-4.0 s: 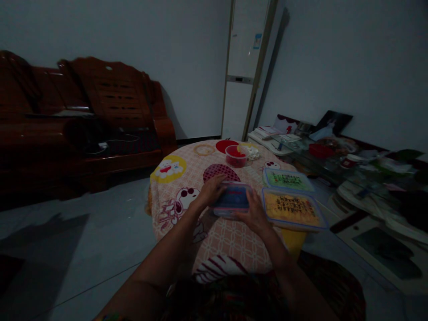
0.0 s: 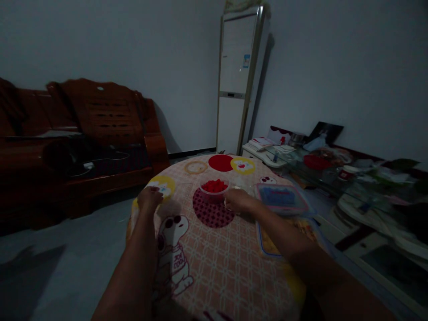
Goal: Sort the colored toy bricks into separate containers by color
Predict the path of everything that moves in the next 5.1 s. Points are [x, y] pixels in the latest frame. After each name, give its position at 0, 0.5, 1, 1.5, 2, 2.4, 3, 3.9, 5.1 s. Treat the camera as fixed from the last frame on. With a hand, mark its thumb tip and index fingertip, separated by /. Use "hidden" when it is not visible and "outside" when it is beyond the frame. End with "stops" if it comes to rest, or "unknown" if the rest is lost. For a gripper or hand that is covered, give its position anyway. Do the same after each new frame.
clear box of white bricks: [237, 195] [227, 219] [230, 218] [229, 228] [226, 225] [222, 226] [221, 227] [222, 227] [236, 241]
right hand: [230, 206]/[228, 206] [208, 246]/[209, 248] [242, 225]/[234, 218] [234, 250]/[225, 250] [245, 217]/[243, 207] [242, 214]/[237, 205] [244, 212]/[237, 204] [236, 209]/[229, 201] [242, 222]/[237, 220]

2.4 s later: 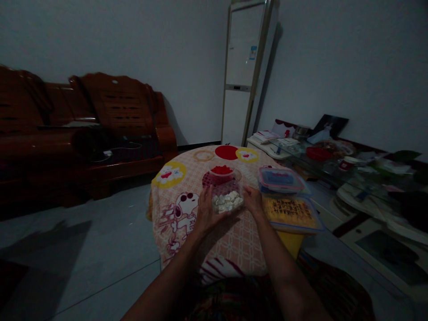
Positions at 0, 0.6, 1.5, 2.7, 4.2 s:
clear box of white bricks: [227, 200] [227, 200] [227, 202] [239, 210] [240, 196]
right hand: [245, 192]/[240, 186] [246, 191]/[241, 185] [239, 188]/[233, 182] [245, 198]/[240, 197] [245, 205]/[241, 200]

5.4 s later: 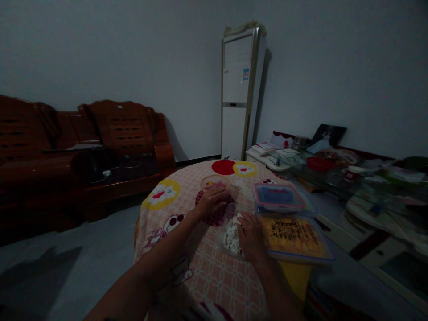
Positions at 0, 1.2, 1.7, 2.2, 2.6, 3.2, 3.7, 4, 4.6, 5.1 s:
round container of red bricks: [216, 199] [201, 198] [202, 196] [196, 207] [197, 207] stops
round clear lid with orange rim: [215, 185] [199, 191] [201, 190] [194, 201] [196, 201] [196, 200] stops
clear box of white bricks: [234, 235] [222, 241] stops
left hand: [223, 200]/[227, 193] [189, 187]/[183, 185] [190, 187]/[187, 185] [182, 199]/[178, 197] [180, 198]/[180, 193] [180, 198]/[181, 192] [181, 199]/[184, 192] [180, 199]/[183, 191] [202, 189]/[203, 191] [200, 194]/[201, 188]
right hand: [241, 225]/[235, 220] [219, 201]/[214, 196] [213, 192]/[209, 192] [210, 201]/[202, 195] [208, 196]/[204, 192] [209, 197]/[203, 192] [210, 197]/[205, 191] stops

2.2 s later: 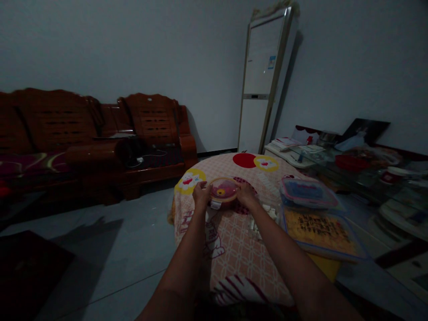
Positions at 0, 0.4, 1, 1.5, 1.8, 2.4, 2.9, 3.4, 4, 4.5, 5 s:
round container of red bricks: [223, 193] [224, 194] [224, 194] [224, 194] [223, 194] [222, 196] [225, 196] [222, 194] [224, 193] [222, 193] [201, 191]
round clear lid with orange rim: [223, 188] [223, 189] [223, 187] [223, 188] [223, 188] [223, 190] [226, 189] [222, 187] [224, 187] [222, 188] [201, 186]
left hand: [210, 186]/[206, 183] [209, 185]/[208, 180] [209, 185]/[209, 179] [209, 185]/[211, 180] [208, 185]/[210, 178] [228, 178]/[228, 181] [229, 182]/[229, 176] [227, 193]/[229, 191] [224, 193]/[211, 182] [203, 189]/[212, 185] [180, 190]/[187, 187]
right hand: [237, 189]/[229, 184] [235, 185]/[230, 181] [235, 186]/[229, 181] [236, 186]/[231, 181] [235, 185]/[230, 179] [235, 186]/[232, 181] [236, 185]/[232, 180] [235, 185]/[232, 181] [239, 193]/[234, 181] [233, 190]/[230, 188] [213, 197]/[210, 189]

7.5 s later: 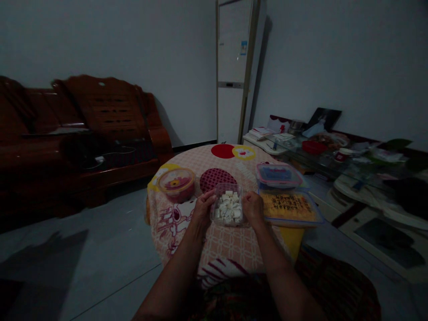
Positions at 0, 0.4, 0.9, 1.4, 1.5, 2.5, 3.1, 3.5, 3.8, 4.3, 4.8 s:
clear box of white bricks: [229, 206] [228, 207] [230, 206] [231, 206] [230, 207] [230, 214] [230, 214] stops
left hand: [218, 199]/[217, 191] [215, 205]/[211, 202] [215, 204]/[212, 203] [217, 203]/[213, 202] [216, 203]/[212, 202] [223, 186]/[222, 186] [224, 187]/[222, 189] [222, 185]/[222, 187] [221, 185]/[219, 188] [218, 187]/[219, 189] [219, 190]/[217, 191]
right hand: [245, 199]/[243, 201] [245, 198]/[243, 201] [243, 199]/[244, 203] [244, 200]/[246, 203] [243, 199]/[245, 203] [242, 190]/[245, 195] [242, 190]/[243, 193] [240, 188]/[241, 192] [239, 188]/[238, 192] [240, 188]/[240, 193] [239, 191]/[239, 196]

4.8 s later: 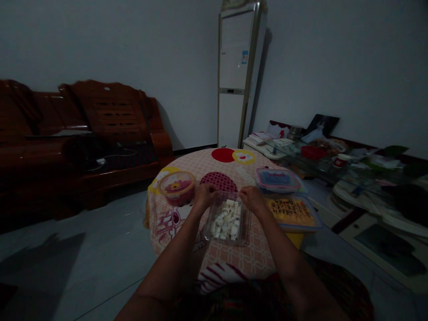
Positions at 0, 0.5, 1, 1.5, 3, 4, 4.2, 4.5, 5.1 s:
clear box of white bricks: [227, 219] [228, 212] [226, 212] [225, 212] [228, 207] [231, 207] [228, 206] [228, 205] [226, 202]
left hand: [219, 193]/[217, 194] [211, 193]/[211, 194] [212, 192]/[215, 190] [212, 192]/[215, 189] [222, 214]/[222, 214] [228, 217]/[229, 217] [228, 217]/[229, 218] [226, 217]/[227, 217] [226, 215]/[223, 215]
right hand: [239, 194]/[239, 200] [238, 212]/[238, 201] [229, 229]/[226, 220] [228, 229]/[226, 221] [238, 213]/[236, 204] [244, 210]/[246, 199] [245, 213]/[246, 202] [243, 214]/[245, 201] [238, 213]/[239, 201]

